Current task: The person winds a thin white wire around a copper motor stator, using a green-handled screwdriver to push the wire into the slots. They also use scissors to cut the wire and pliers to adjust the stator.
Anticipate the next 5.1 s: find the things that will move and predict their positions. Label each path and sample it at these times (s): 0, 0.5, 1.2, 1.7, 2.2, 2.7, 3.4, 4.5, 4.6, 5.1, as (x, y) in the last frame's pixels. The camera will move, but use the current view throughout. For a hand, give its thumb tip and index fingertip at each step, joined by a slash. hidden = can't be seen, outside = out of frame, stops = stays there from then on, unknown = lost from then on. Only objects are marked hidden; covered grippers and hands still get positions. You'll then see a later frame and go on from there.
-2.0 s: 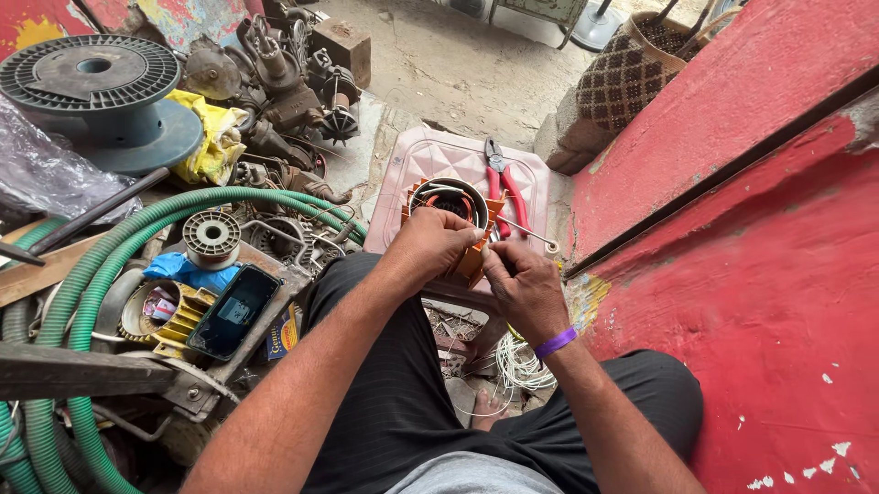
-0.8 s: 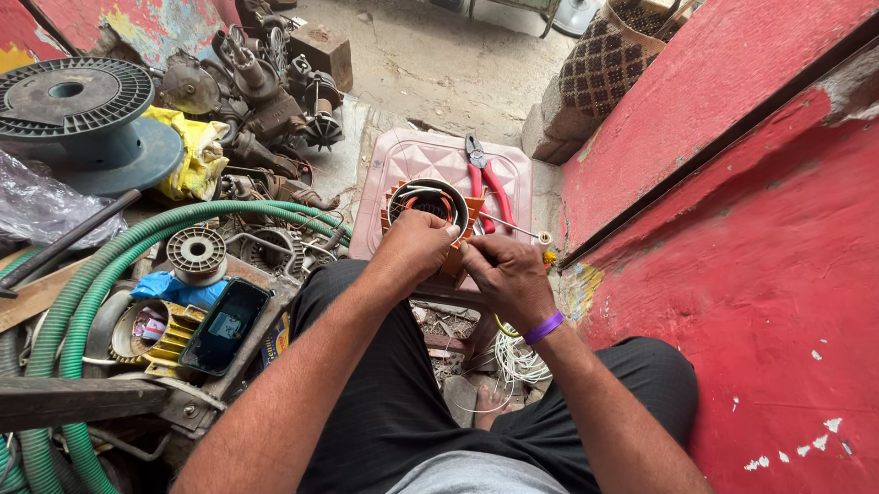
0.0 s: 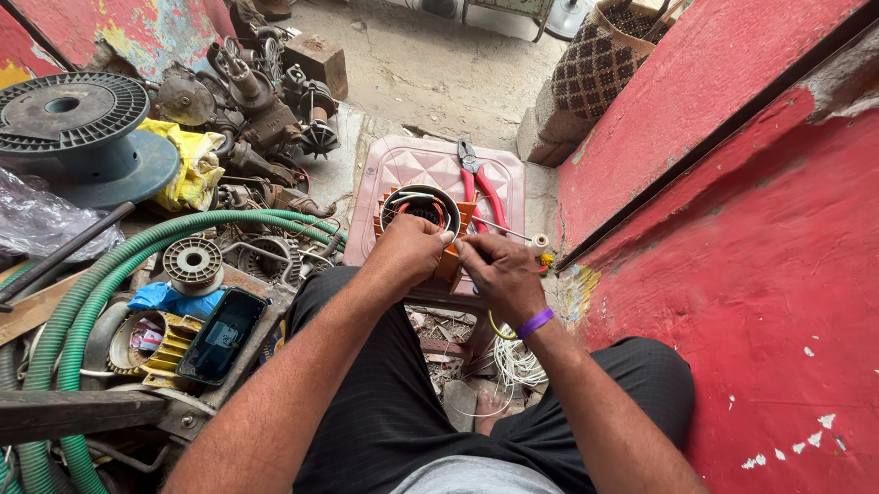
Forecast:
thin white stator lead wire: (453, 239) (454, 236) (451, 241) (453, 237) (453, 233) (456, 234) (453, 235) (452, 244) (459, 241) (436, 246)
left hand: (451, 234)/(447, 249) (452, 232)/(447, 247) (446, 226)/(446, 244) (455, 231)/(449, 246) (450, 233)/(445, 246) (453, 238)/(444, 251) (448, 234)/(443, 250) (451, 240)/(445, 254) (452, 242)/(446, 257) (453, 323)/(451, 302)
right hand: (459, 246)/(458, 244) (456, 246)/(457, 245) (462, 255)/(463, 250) (459, 251)/(460, 246) (457, 243)/(457, 243) (460, 245)/(462, 246) (460, 247)/(460, 249) (458, 257)/(462, 262) (470, 246)/(470, 254) (496, 389)/(487, 389)

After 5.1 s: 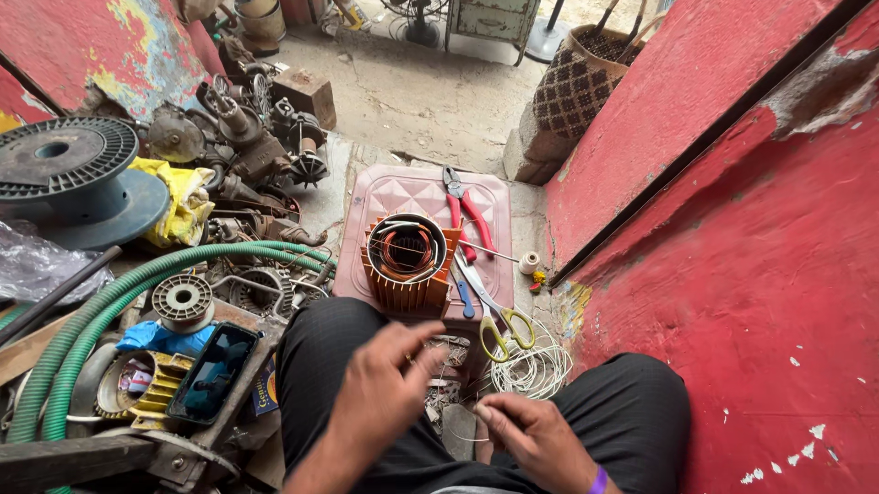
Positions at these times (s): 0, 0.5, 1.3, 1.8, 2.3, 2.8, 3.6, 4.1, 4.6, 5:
left hand: (436, 349)/(435, 328) (456, 443)/(455, 437) (460, 451)/(468, 437) (449, 449)/(455, 444) (450, 436)/(460, 431) (430, 443)/(449, 427) (418, 482)/(443, 448) outside (205, 492)/(202, 476) (445, 282)/(433, 254)
right hand: (484, 413)/(475, 414) (490, 437)/(484, 427) (503, 443)/(493, 435) (491, 442)/(487, 433) (481, 436)/(470, 400) (480, 426)/(472, 405) (457, 484)/(437, 437) (452, 492)/(425, 437) (519, 260)/(513, 227) (498, 255)/(498, 230)

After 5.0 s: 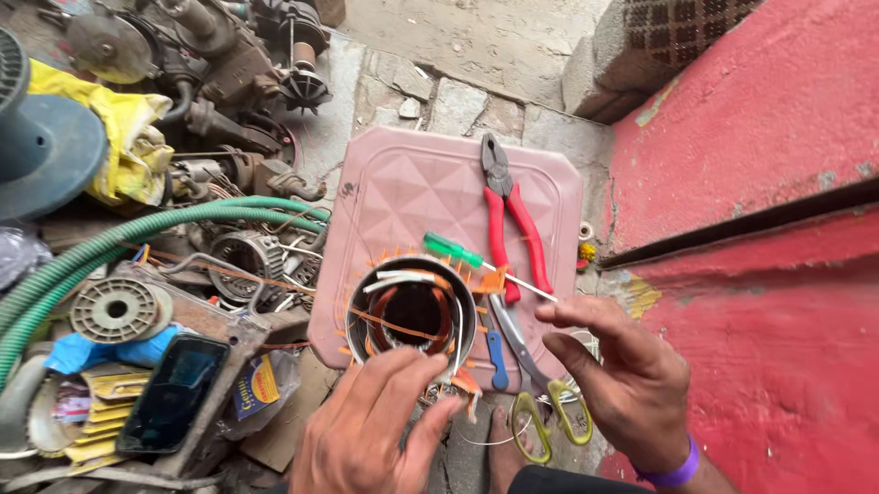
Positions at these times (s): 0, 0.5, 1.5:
thin white stator lead wire: (455, 360) (429, 412) (423, 406)
left hand: (451, 397)/(435, 349) (416, 437)/(410, 417) (406, 432)/(409, 405)
right hand: (549, 343)/(554, 305) (558, 406)/(560, 361) (442, 389)/(440, 329)

